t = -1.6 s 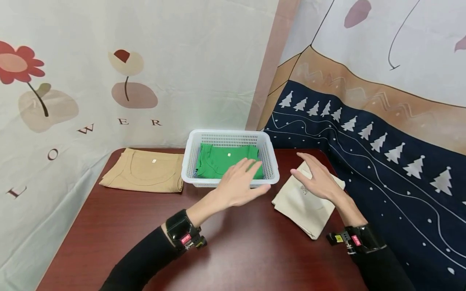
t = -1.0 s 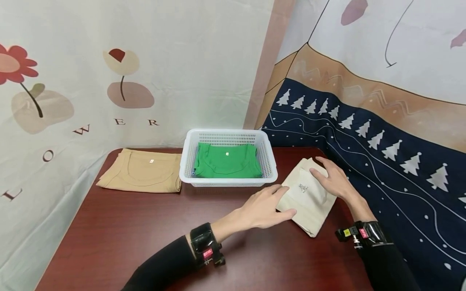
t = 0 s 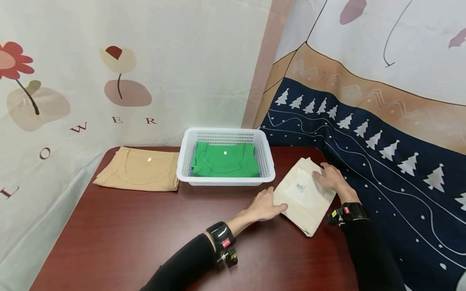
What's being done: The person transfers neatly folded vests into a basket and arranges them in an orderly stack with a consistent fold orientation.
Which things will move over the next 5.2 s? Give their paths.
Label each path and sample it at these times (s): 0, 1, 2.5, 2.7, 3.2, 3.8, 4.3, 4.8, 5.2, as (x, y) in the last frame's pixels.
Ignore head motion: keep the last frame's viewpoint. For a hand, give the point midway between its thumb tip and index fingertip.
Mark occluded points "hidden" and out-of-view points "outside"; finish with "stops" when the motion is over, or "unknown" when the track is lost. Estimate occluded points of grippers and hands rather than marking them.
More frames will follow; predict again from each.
folded cream vest: (305, 196) (305, 198) (275, 214) (266, 216) (239, 219) (219, 220) stops
left hand: (281, 200) (281, 204) (238, 200) (230, 198) (206, 197) (187, 196) (185, 200) (182, 213) (182, 214)
right hand: (322, 168) (323, 172) (298, 201) (291, 206) (271, 215) (253, 220) (250, 217) stops

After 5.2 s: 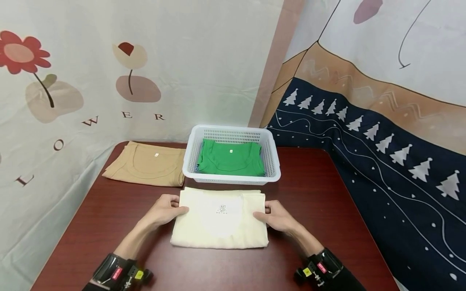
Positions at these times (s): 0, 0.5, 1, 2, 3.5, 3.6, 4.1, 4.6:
folded cream vest: (221, 218) (222, 217) (225, 198) (232, 152) (232, 149) (231, 151) (231, 157) (231, 157)
left hand: (186, 210) (185, 208) (184, 185) (195, 140) (201, 138) (201, 139) (201, 145) (202, 145)
right hand: (254, 216) (260, 214) (267, 194) (272, 146) (263, 142) (263, 144) (265, 150) (263, 151)

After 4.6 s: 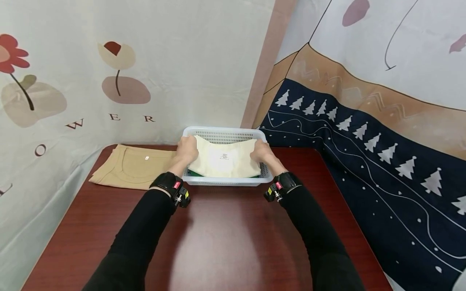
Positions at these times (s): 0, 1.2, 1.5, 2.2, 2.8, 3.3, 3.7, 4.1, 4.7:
left hand: (194, 147) (201, 151) (203, 149) (199, 134) (184, 135) (156, 145) (136, 153) (116, 156) (104, 157)
right hand: (256, 152) (254, 151) (252, 151) (252, 146) (252, 145) (233, 161) (213, 186) (192, 207) (177, 200)

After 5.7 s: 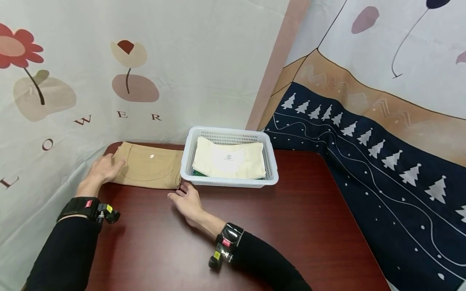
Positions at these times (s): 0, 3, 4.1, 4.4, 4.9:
folded tan vest: (144, 167) (136, 192) (160, 219) (175, 219) (197, 215)
left hand: (113, 156) (96, 194) (121, 219) (139, 219) (162, 216)
right hand: (175, 189) (172, 206) (202, 239) (217, 241) (237, 236)

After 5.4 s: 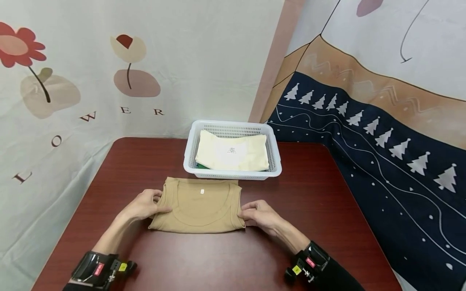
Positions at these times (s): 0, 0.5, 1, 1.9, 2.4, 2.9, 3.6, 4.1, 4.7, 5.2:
folded tan vest: (199, 206) (200, 205) (199, 205) (203, 214) (211, 203) (221, 180) (229, 151) (234, 143) (234, 145) (233, 150)
left hand: (169, 206) (169, 195) (167, 200) (166, 209) (172, 198) (183, 170) (194, 140) (202, 130) (204, 133) (203, 137)
right hand: (238, 215) (234, 199) (232, 199) (244, 208) (256, 199) (265, 177) (270, 146) (269, 133) (267, 136) (267, 143)

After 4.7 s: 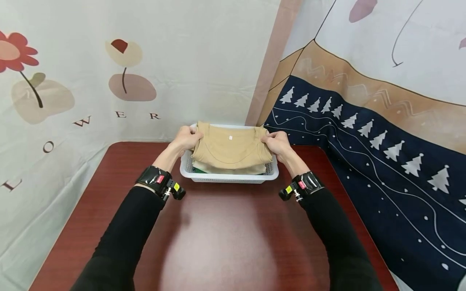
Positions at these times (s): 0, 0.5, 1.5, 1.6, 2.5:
left hand: (201, 137) (199, 140) (200, 148) (200, 148) (206, 137)
right hand: (263, 139) (263, 146) (262, 149) stops

